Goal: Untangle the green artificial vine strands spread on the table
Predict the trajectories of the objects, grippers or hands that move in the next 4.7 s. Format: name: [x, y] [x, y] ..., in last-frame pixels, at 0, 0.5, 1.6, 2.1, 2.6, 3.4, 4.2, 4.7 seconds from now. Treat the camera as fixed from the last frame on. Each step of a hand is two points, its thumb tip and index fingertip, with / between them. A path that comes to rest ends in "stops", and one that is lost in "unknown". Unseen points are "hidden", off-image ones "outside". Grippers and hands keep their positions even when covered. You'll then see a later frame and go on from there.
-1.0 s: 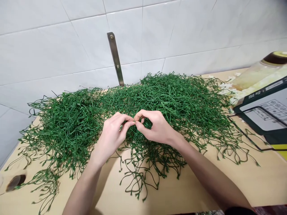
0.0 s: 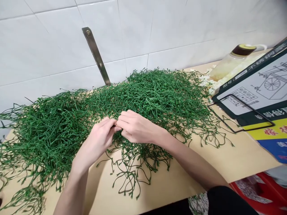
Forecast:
green artificial vine sprig: [117, 131] [117, 114] [154, 167] hidden hidden hidden hidden hidden
green artificial vine sprig: hidden hidden hidden hidden [78, 120] [105, 116] [103, 109] [108, 116]
left hand: [117, 126]/[115, 134] [105, 118]/[110, 113] [100, 123]/[103, 115] [77, 108]/[81, 106] [79, 119]/[82, 114] [79, 122]/[88, 103] [89, 112]/[87, 97] [98, 114]/[100, 115]
right hand: [122, 127]/[121, 131] [132, 111]/[121, 107] [177, 158]/[167, 156] unknown

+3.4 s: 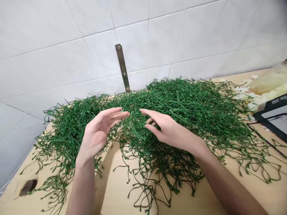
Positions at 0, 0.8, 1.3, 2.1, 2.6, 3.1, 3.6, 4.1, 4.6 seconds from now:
green artificial vine sprig: [132, 122] [130, 115] [134, 123] [133, 128] [134, 130] [136, 135] [137, 137] [136, 140] [135, 138]
left hand: [115, 126]/[121, 110] [117, 117]/[118, 104] [124, 120]/[126, 120] [131, 121]/[130, 118] [134, 123]/[133, 124] [138, 127]/[138, 128] [138, 131]/[137, 136] [139, 135]/[137, 139] [139, 130]/[136, 135]
right hand: [147, 126]/[139, 110] [148, 117]/[143, 118] [148, 116]/[140, 116] [137, 125]/[135, 128] [137, 125]/[136, 129] [141, 129]/[141, 133] [140, 131]/[140, 135] [142, 133]/[142, 138] [136, 134]/[138, 133]

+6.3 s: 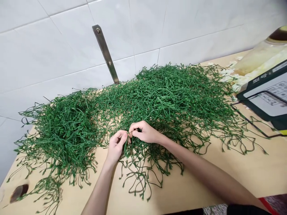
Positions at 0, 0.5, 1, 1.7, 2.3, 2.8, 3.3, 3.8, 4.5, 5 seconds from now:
left hand: [128, 133]/[130, 138] [123, 133]/[126, 134] [124, 135]/[126, 130] [129, 138]/[132, 134] [129, 138]/[131, 134] [127, 137]/[127, 134] [124, 134]/[123, 132] [124, 135]/[124, 134] [128, 137]/[130, 138] [127, 137]/[129, 138]
right hand: [132, 133]/[130, 138] [129, 131]/[128, 135] [126, 135]/[124, 136] [130, 137]/[133, 142] [130, 137]/[132, 141] [131, 137]/[130, 142] [126, 135]/[129, 138] [127, 137]/[129, 138] [129, 137]/[133, 139] [131, 139]/[135, 142]

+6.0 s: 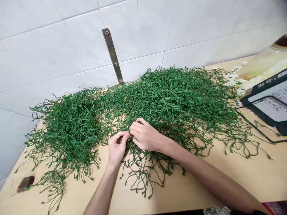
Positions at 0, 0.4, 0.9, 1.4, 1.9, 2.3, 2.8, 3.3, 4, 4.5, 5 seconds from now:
green artificial vine sprig: [129, 140] [129, 139] [123, 135] [125, 137] [127, 136] [128, 133] [128, 134] [130, 137] [131, 139] stops
left hand: [129, 134]/[131, 134] [128, 133]/[129, 134] [123, 132]/[123, 127] [122, 132]/[122, 129] [126, 134]/[129, 130] [129, 135]/[127, 131] [128, 137]/[127, 133] [131, 138]/[130, 136] [132, 140]/[132, 138] [129, 134]/[129, 136] [130, 134]/[129, 136]
right hand: [130, 138]/[132, 137] [136, 133]/[134, 136] [133, 128]/[133, 134] [128, 133]/[130, 137] [131, 134]/[134, 137] [131, 132]/[130, 137] [131, 132]/[134, 138] [133, 138]/[134, 139] [135, 140]/[139, 142] [132, 141]/[137, 143] [133, 138]/[138, 145]

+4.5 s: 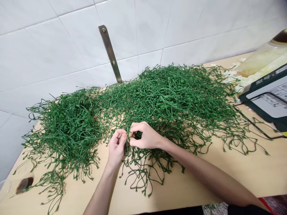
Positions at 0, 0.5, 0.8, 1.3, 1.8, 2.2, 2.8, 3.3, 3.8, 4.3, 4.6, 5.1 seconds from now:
green artificial vine sprig: [128, 140] [129, 140] [127, 140] [125, 135] [126, 135] [127, 137] [128, 140] [129, 139] [125, 134] [129, 129] [127, 125] [124, 129]
left hand: [128, 133]/[128, 135] [129, 133]/[128, 135] [128, 132]/[127, 134] [126, 132]/[124, 131] [125, 132]/[125, 129] [129, 133]/[127, 132] [131, 134]/[128, 136] [131, 134]/[127, 136] [123, 131]/[124, 126] [131, 136]/[127, 124] [122, 132]/[118, 122] [120, 130]/[117, 124]
right hand: [131, 140]/[136, 142] [132, 137]/[137, 144] [132, 135]/[135, 144] [125, 139]/[133, 138] [130, 131]/[131, 135] [129, 136]/[133, 138] [132, 136]/[135, 141] [133, 134]/[134, 139] [135, 128]/[132, 132] [130, 126]/[132, 130] [131, 121]/[133, 123] [132, 147]/[124, 131]

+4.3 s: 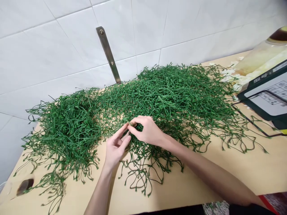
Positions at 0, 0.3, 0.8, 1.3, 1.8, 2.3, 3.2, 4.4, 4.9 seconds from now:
green artificial vine sprig: [127, 130] [126, 125] [123, 130] [124, 131] [127, 135] [126, 137] [129, 138] [128, 135] [129, 138]
left hand: [130, 136]/[126, 124] [121, 132]/[116, 123] [119, 131]/[116, 124] [116, 131]/[111, 132] [126, 134]/[124, 132] [126, 134]/[123, 132] [128, 135]/[128, 134] stops
right hand: [128, 126]/[131, 130] [129, 122]/[132, 124] [130, 148]/[123, 132] [130, 127]/[130, 124] [127, 128]/[130, 125] [126, 133]/[126, 133] [131, 135]/[134, 137] [132, 129]/[130, 133] [130, 135]/[132, 138]

